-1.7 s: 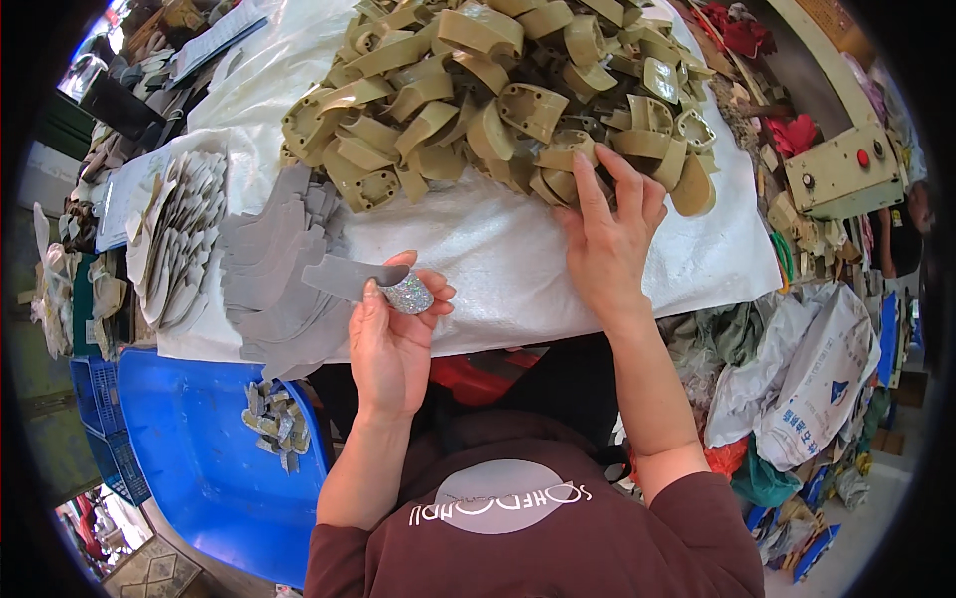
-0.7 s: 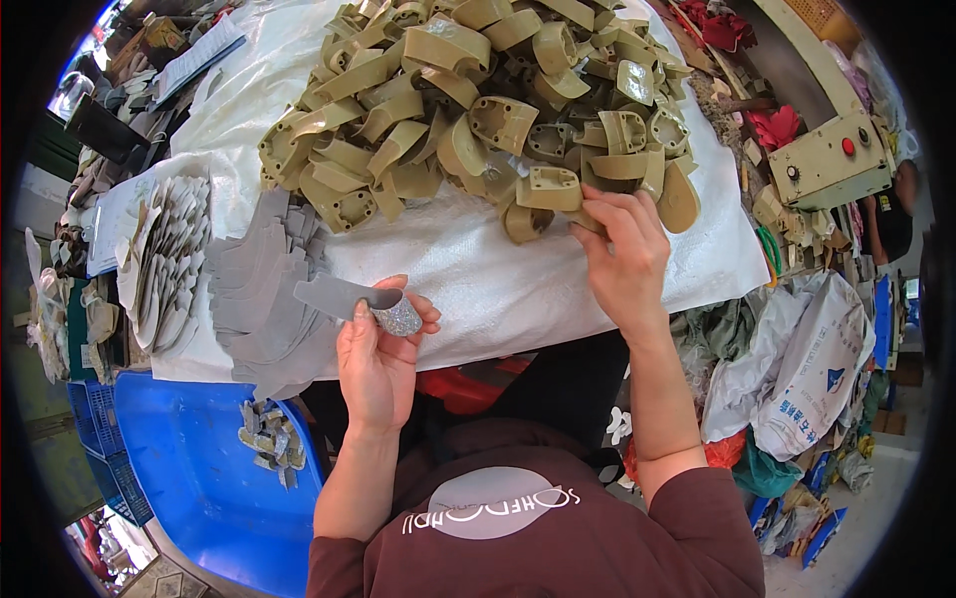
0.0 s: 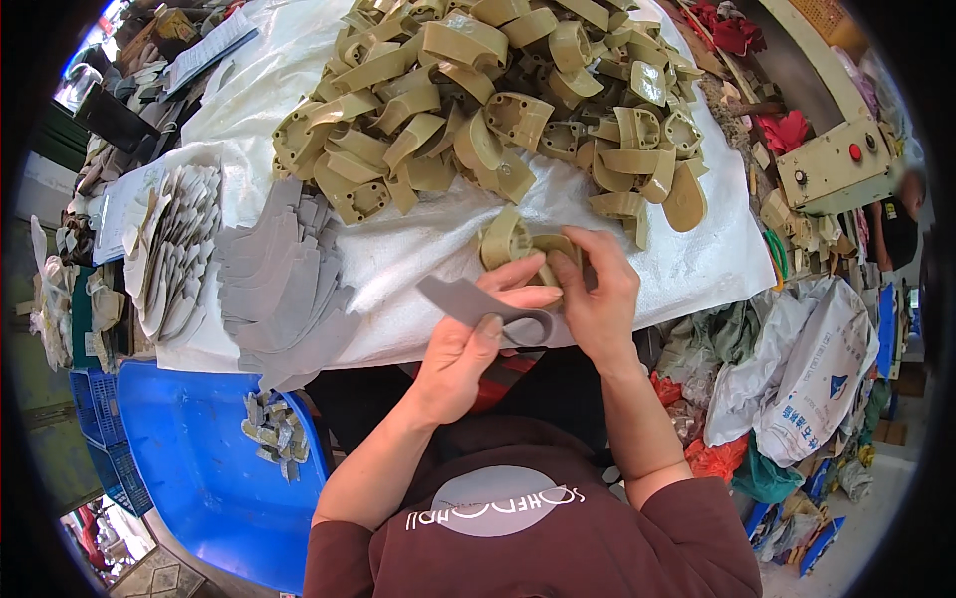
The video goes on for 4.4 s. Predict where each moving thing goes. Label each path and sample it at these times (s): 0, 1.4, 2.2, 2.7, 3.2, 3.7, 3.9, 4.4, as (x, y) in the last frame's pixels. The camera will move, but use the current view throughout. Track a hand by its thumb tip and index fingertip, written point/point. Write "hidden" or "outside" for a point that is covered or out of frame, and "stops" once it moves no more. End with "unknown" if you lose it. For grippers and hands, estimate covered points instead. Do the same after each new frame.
grey glitter fabric strip: (485, 311) (379, 314) (404, 336) (419, 329) (437, 311) (458, 309) (467, 309) (450, 326)
tan plastic shoe heel: (556, 254) (509, 344) (460, 361) (453, 343) (451, 325) (453, 372) (445, 362) (437, 383)
left hand: (497, 319)/(548, 299) (364, 319)/(402, 290) (401, 349)/(445, 310) (395, 349)/(404, 318) (433, 352)/(428, 323) (456, 367)/(431, 364) (458, 377)/(432, 374) (444, 400)/(423, 408)
right hand: (563, 260)/(568, 234) (496, 361)/(521, 316) (463, 354)/(468, 347) (468, 348)/(456, 342) (480, 343)/(455, 321) (462, 386)/(436, 366) (457, 370)/(440, 349) (489, 336)/(469, 328)

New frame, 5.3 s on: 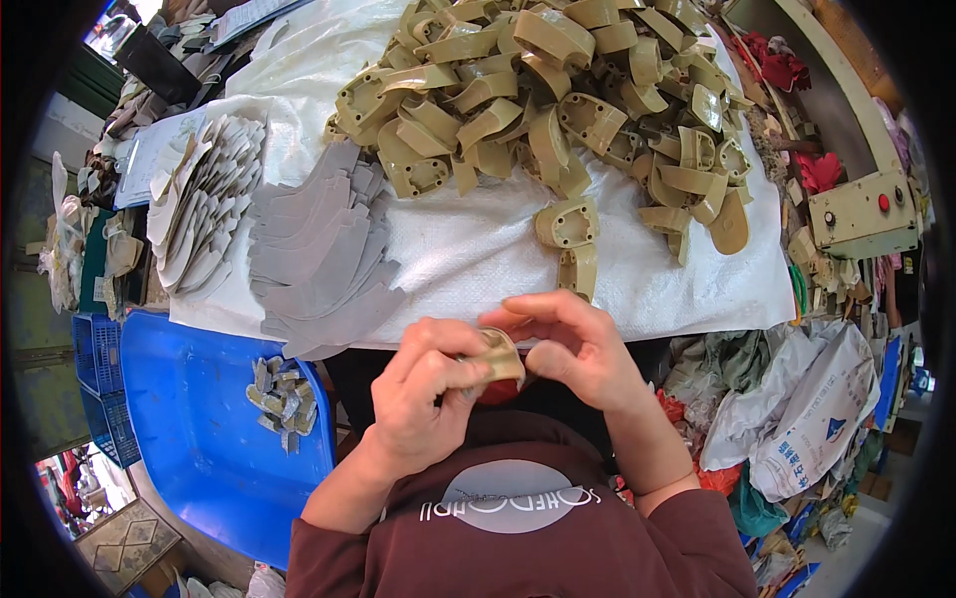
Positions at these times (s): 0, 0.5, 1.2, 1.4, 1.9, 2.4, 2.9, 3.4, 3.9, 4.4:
grey glitter fabric strip: (490, 330) (501, 338) (517, 354) (472, 357) (460, 334) (461, 354) (438, 326) (473, 373) (488, 373) (494, 354)
tan plastic shoe heel: (497, 356) (485, 361) (496, 353) (498, 358) (473, 359) (480, 380) (465, 346) (470, 351) (480, 354) (481, 340)
left hand: (490, 367)/(479, 375) (477, 360)/(469, 355) (500, 363)/(484, 358) (500, 391)/(490, 387) (465, 363)/(463, 290) (441, 361)/(439, 280) (405, 346)/(418, 267) (487, 374)/(468, 314) (482, 364)/(464, 318) (493, 343)/(456, 317)
right hand: (526, 365)/(502, 310) (508, 337)/(488, 295) (518, 357)/(517, 315) (508, 380)/(496, 290) (474, 395)/(477, 317) (472, 364)/(444, 336) (484, 353)/(466, 291) (505, 328)/(486, 312) (498, 316)/(486, 312) (498, 314)/(478, 290)

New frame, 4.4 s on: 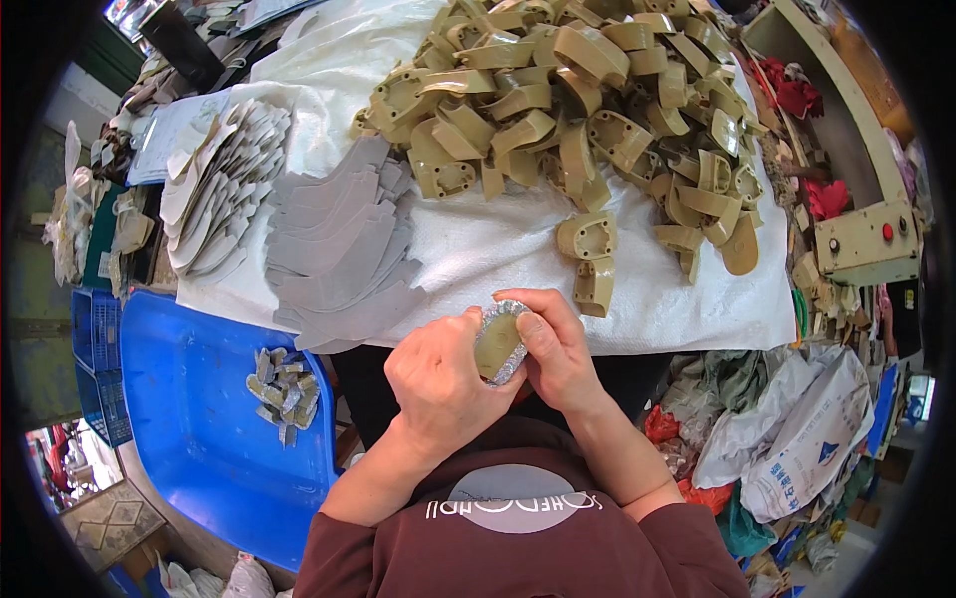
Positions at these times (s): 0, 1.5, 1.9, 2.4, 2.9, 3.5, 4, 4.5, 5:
grey glitter fabric strip: hidden (333, 250) (427, 336) (547, 242) (521, 247) (504, 314) (490, 313) (518, 307) (530, 330)
tan plastic shoe heel: (593, 287) (593, 287) (593, 287) (596, 295) (610, 294) (550, 356) (541, 346) (533, 319) (550, 327)
left hand: (507, 348)/(476, 320) (349, 352)/(333, 312) (419, 363)/(421, 310) (541, 275)/(580, 245) (499, 263)/(533, 236) (486, 339)/(523, 290) (489, 354)/(517, 298) (496, 327)/(507, 306) (522, 334)/(520, 316)
right hand: (516, 320)/(496, 295) (370, 276)/(366, 266) (472, 337)/(474, 330) (583, 329)/(580, 298) (609, 298)/(617, 270) (543, 347)/(575, 339) (532, 338)/(563, 325) (556, 344)/(545, 319) (538, 349)/(546, 314)

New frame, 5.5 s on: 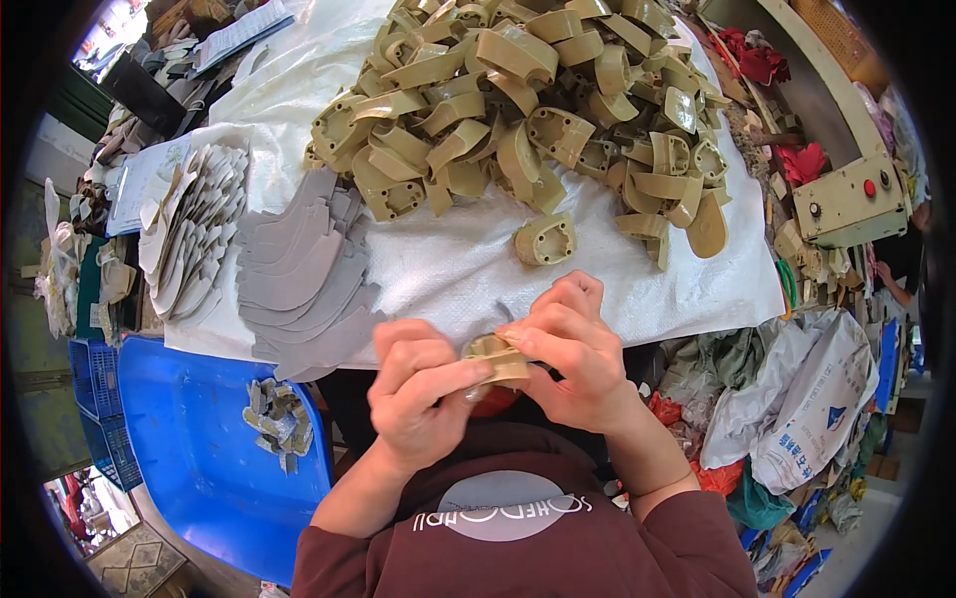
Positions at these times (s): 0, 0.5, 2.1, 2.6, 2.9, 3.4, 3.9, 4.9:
grey glitter fabric strip: (502, 314) (512, 330) (514, 329) (528, 336) (478, 366) (477, 369) (461, 336) (476, 382)
tan plastic shoe heel: (496, 360) (483, 378) (504, 352) (507, 350) (501, 364) (500, 391) (473, 368) (479, 359)
left hand: (490, 373)/(480, 368) (486, 402)/(472, 398) (497, 353)/(485, 341) (500, 382)/(502, 372) (468, 377)/(481, 295) (458, 386)/(469, 283) (454, 352)/(426, 283) (471, 382)/(471, 327)
right hand: (496, 375)/(492, 343) (541, 332)/(513, 335) (508, 339)/(511, 334) (521, 365)/(508, 306) (500, 391)/(523, 296) (488, 353)/(479, 349) (504, 371)/(466, 320) (491, 331)/(481, 323)

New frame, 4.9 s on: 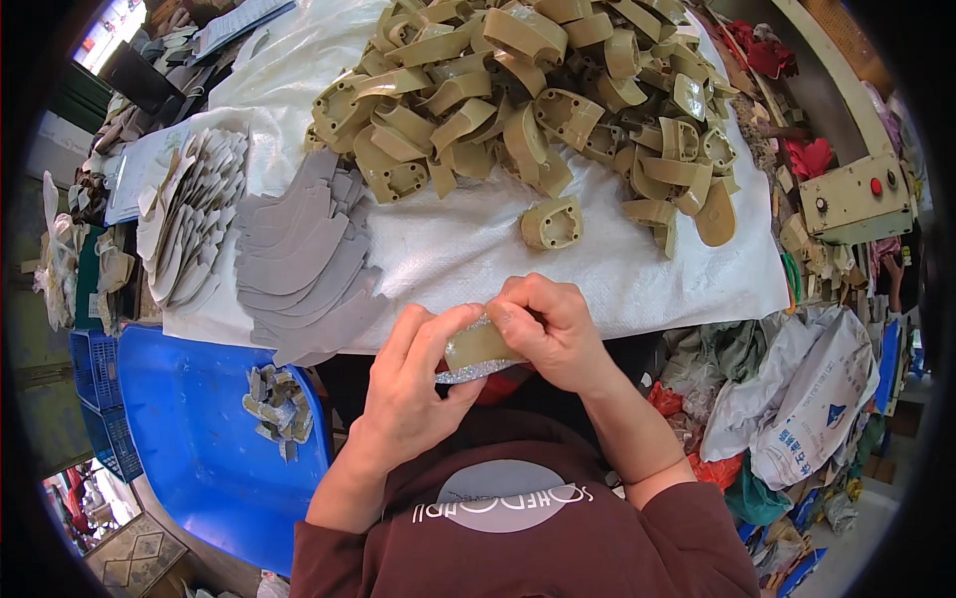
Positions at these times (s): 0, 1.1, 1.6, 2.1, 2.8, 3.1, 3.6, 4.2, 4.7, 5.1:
grey glitter fabric strip: (478, 369) (355, 371) hidden hidden hidden hidden hidden hidden hidden hidden
tan plastic shoe heel: (481, 345) (335, 366) hidden hidden hidden hidden hidden hidden hidden hidden
tan plastic shoe heel: (551, 224) (551, 224) (551, 224) (551, 224) (549, 235) (559, 280) (580, 260) (585, 239) stops
tan plastic shoe heel: hidden hidden hidden hidden hidden (547, 291) (505, 255) (488, 274) (493, 267) (505, 257)
grey glitter fabric strip: hidden hidden (282, 265) (315, 266) (470, 239) (545, 223) (461, 208) (446, 219) (465, 230) (519, 227)
left hand: (473, 369)/(473, 313) (363, 368)/(307, 350) (265, 349)/(230, 318) (275, 317)/(235, 284) (436, 257)/(476, 231) (510, 220)/(558, 220) (436, 214)/(496, 226) (418, 221)/(459, 190) (445, 229)/(477, 202) (527, 230)/(535, 203)
right hand: (494, 316)/(483, 309) (432, 313)/(418, 276) (326, 269)/(308, 260) (368, 261)/(366, 261) (566, 260)/(559, 214) (562, 284)/(566, 270) (564, 285)/(596, 238) (572, 273)/(599, 234) (530, 352)/(548, 340) (555, 363)/(543, 347)

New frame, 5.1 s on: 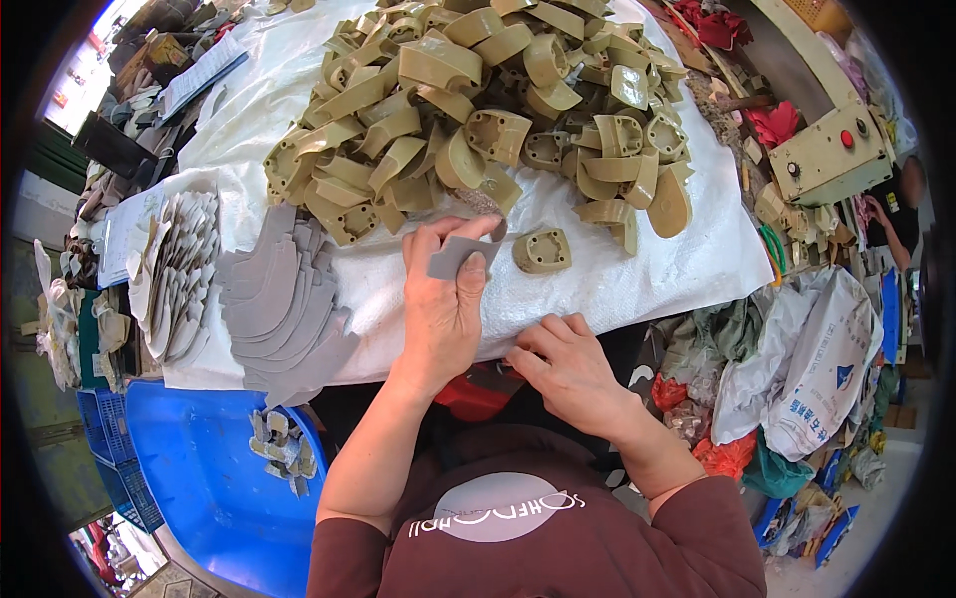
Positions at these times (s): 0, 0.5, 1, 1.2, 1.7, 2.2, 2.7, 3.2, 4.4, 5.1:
grey glitter fabric strip: (466, 251) (419, 275) (401, 292) (396, 297) (390, 304) (390, 306) (459, 352) (420, 345) (428, 354) (506, 400)
left hand: (475, 253)/(484, 224) (423, 273)/(445, 234) (392, 294)/(416, 253) (389, 298)/(410, 257) (381, 304)/(405, 266) (378, 305)/(404, 270) (425, 361)/(463, 306) (400, 344)/(442, 305) (410, 357)/(449, 306) (468, 407)/(522, 356)
right hand: (532, 374)/(518, 360) (554, 375)/(540, 369) (555, 362)/(561, 365) (549, 378)/(548, 364) (549, 369)/(541, 368) (543, 367)/(545, 377) (529, 396)/(534, 394) (531, 380)/(514, 377) (596, 378)/(507, 331) (636, 380)/(588, 289)

